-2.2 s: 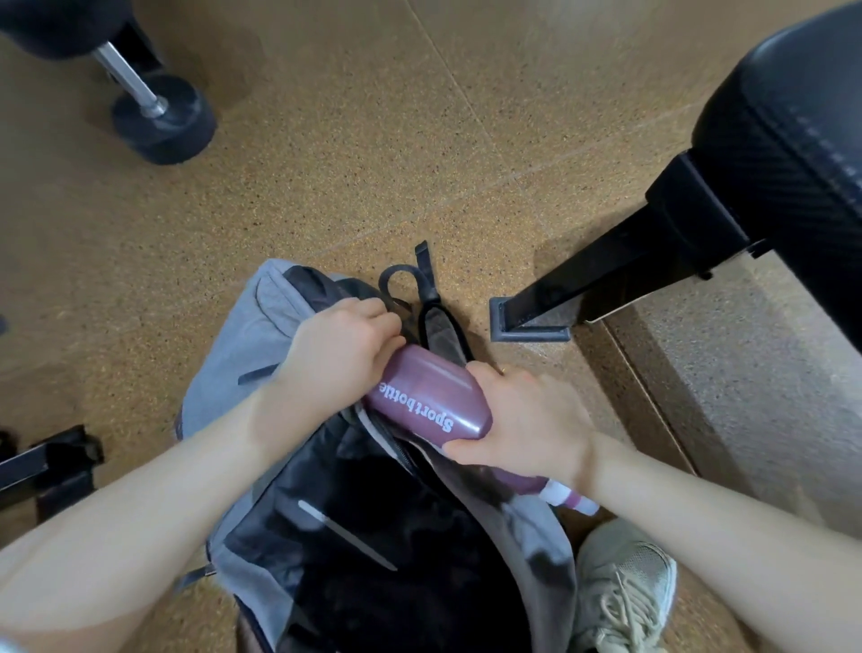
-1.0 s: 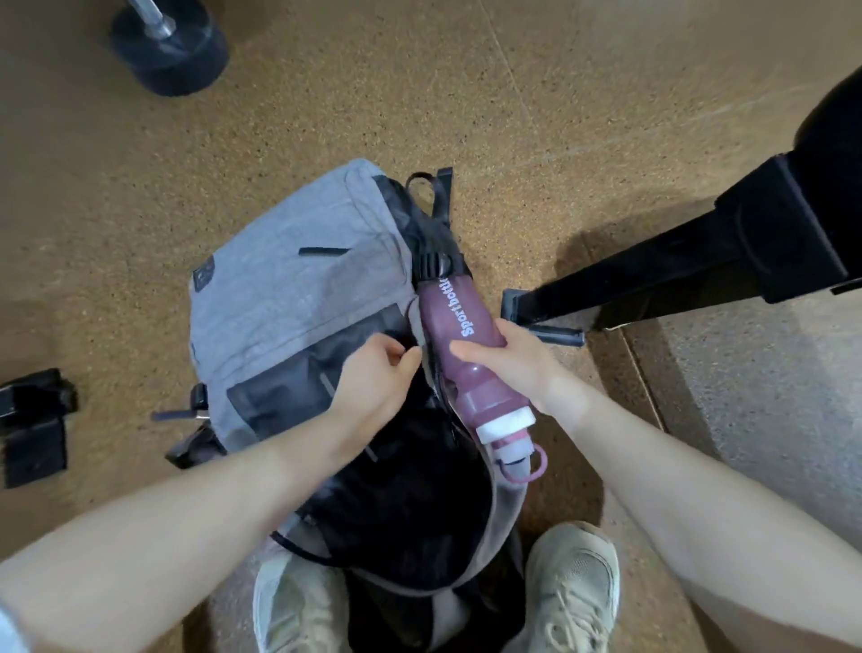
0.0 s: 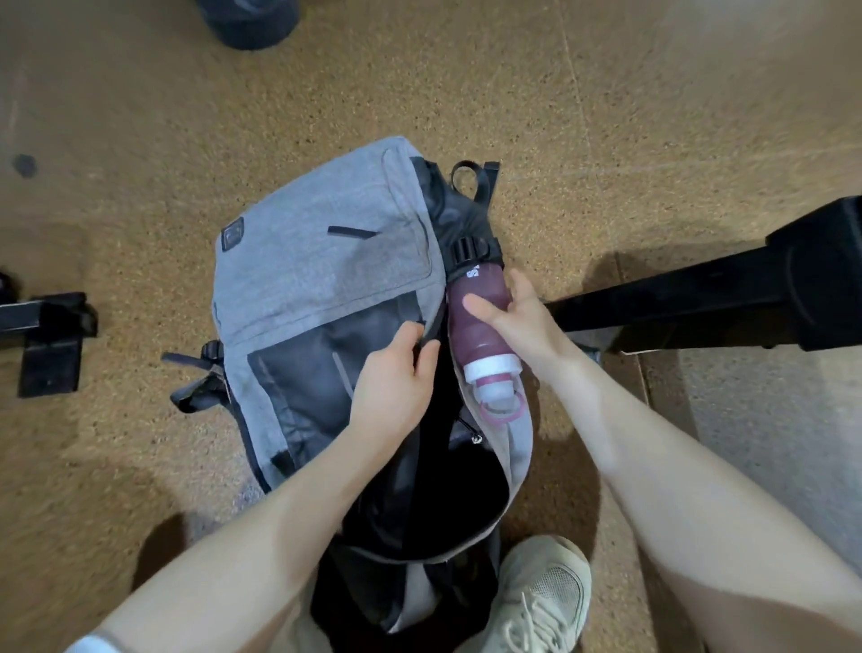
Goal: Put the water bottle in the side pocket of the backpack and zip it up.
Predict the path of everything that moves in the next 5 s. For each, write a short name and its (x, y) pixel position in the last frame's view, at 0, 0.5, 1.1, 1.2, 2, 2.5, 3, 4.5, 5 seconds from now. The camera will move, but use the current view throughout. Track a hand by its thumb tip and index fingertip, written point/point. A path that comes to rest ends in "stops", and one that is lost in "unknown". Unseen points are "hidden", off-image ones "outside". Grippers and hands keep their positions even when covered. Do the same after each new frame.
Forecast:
purple sport water bottle: (480, 320) (474, 299) (446, 323) stops
gray and black backpack: (361, 343) (357, 340) (352, 347) (352, 348) (332, 355) (340, 350) (344, 346) (336, 357) (352, 362)
left hand: (433, 336)/(425, 340) (437, 328)/(436, 310) (445, 407)/(453, 395) (465, 420)/(462, 401) (404, 437)/(398, 393) (439, 350)/(405, 331) (416, 342)/(424, 340) (406, 336)/(425, 338) (437, 310)/(451, 318)
right hand: (454, 303)/(496, 269) (471, 355)/(509, 304) (532, 464)/(514, 447) (522, 439)/(521, 433) (428, 336)/(433, 287) (456, 341)/(430, 313) (421, 352)/(436, 322) (440, 338)/(445, 333) (484, 332)/(493, 341)

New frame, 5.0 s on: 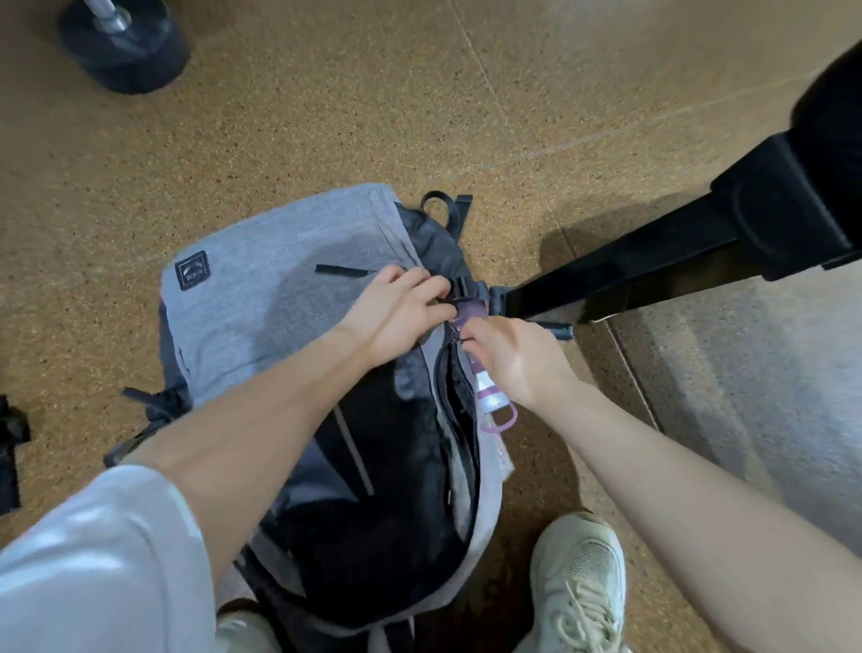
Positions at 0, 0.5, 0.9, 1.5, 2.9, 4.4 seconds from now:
purple sport water bottle: (471, 316) (434, 243) outside outside hidden outside
gray and black backpack: (337, 397) (315, 351) (297, 317) (336, 259) (314, 353) (399, 400)
left hand: (411, 322)/(426, 327) (463, 346)/(480, 350) (362, 86)/(400, 86) (433, 133)/(403, 97) (415, 153)/(381, 100) (730, 168)/(576, 183)
right hand: (464, 333)/(474, 340) (510, 348)/(511, 350) (551, 128)/(534, 148) (447, 77)/(420, 30) (734, 92)/(748, 134) (770, 324)/(745, 396)

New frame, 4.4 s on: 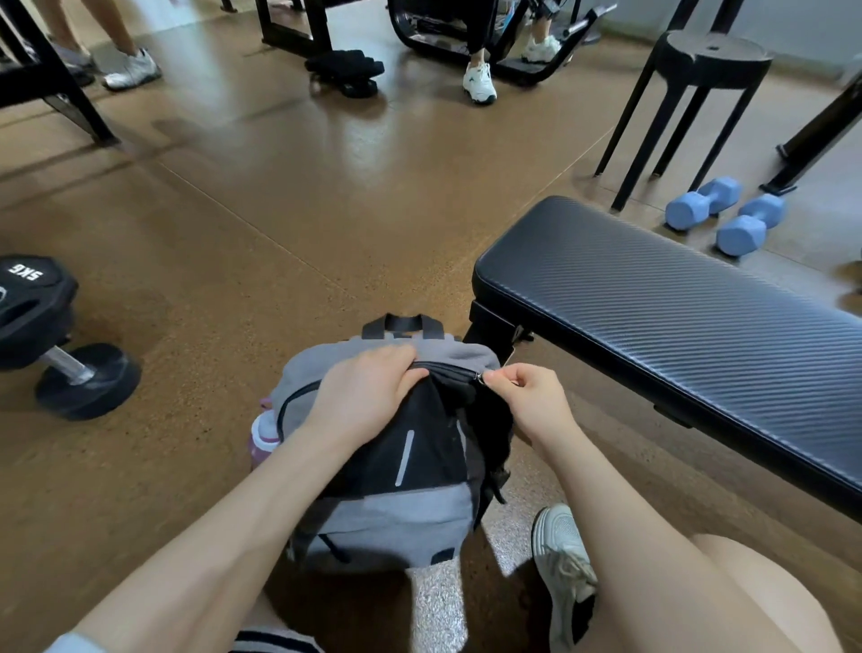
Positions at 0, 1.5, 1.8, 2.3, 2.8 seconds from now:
purple sport water bottle: (263, 442) (263, 442) (263, 442) (227, 450) (376, 354)
gray and black backpack: (393, 451) (357, 465) (358, 469) (371, 471) (478, 401)
left hand: (428, 359)/(405, 372) (423, 390)/(404, 394) (423, 393)/(421, 377) (339, 360)/(344, 362) (483, 304)/(490, 272)
right hand: (482, 372)/(491, 394) (501, 454)/(487, 453) (447, 377)/(438, 359) (446, 413)/(472, 406) (564, 367)/(592, 349)

